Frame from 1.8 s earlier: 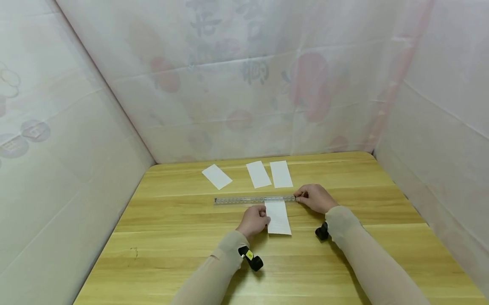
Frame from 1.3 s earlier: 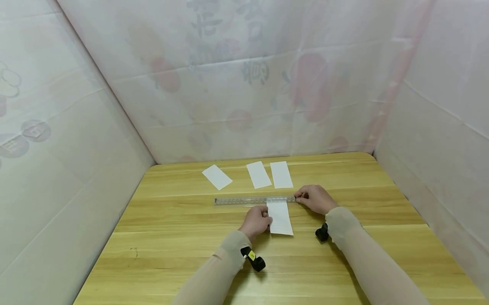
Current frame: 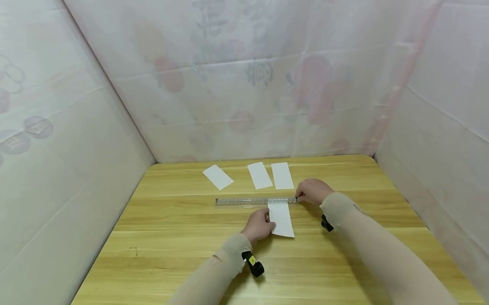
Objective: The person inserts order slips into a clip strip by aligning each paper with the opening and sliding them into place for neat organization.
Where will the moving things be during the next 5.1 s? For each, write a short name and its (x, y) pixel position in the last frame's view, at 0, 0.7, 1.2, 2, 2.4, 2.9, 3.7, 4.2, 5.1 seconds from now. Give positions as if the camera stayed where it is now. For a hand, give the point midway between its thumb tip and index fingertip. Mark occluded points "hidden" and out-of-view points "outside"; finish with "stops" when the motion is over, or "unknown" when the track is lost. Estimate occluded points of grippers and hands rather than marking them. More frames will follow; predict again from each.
white paper order slip: (281, 219) (284, 219) (286, 218) (289, 217) stops
left hand: (281, 220) (280, 225) (283, 224) (289, 220) (290, 222) (290, 224) (306, 230) stops

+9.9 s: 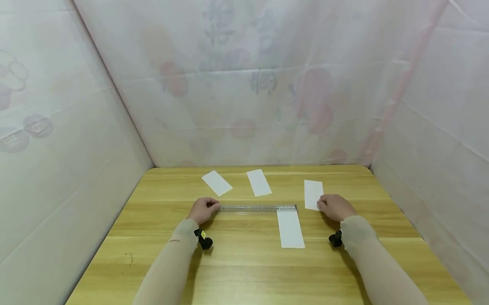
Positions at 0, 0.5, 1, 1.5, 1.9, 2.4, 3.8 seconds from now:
white paper order slip: (314, 195) (322, 199) stops

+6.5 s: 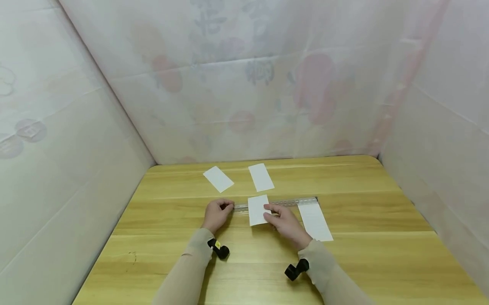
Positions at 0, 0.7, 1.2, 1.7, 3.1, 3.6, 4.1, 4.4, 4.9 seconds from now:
white paper order slip: (260, 210) (252, 217) (249, 223) stops
right hand: (270, 211) (264, 222) (262, 227) (259, 230) (260, 232) (261, 231) stops

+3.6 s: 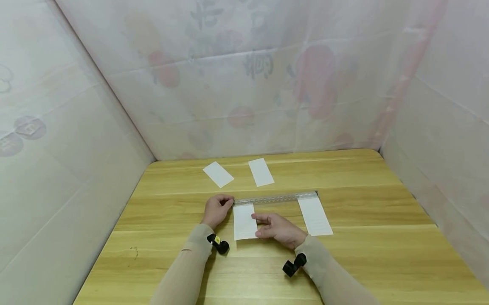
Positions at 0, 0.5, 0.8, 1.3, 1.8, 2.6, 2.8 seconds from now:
right hand: (260, 226) (260, 225) (260, 225) (258, 224) (262, 218) (255, 216) (256, 217)

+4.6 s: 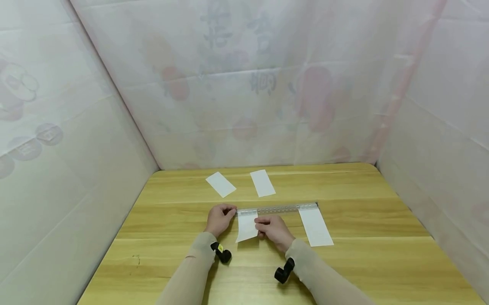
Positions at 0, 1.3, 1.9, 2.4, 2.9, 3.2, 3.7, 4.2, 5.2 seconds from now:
white paper order slip: (248, 225) (252, 224) (255, 223) (258, 223) (260, 223) (261, 221) (261, 225) (262, 223) (266, 222)
right hand: (262, 225) (267, 224) (269, 224) (272, 223) (274, 222) (275, 221) (274, 222) (274, 222) (278, 221)

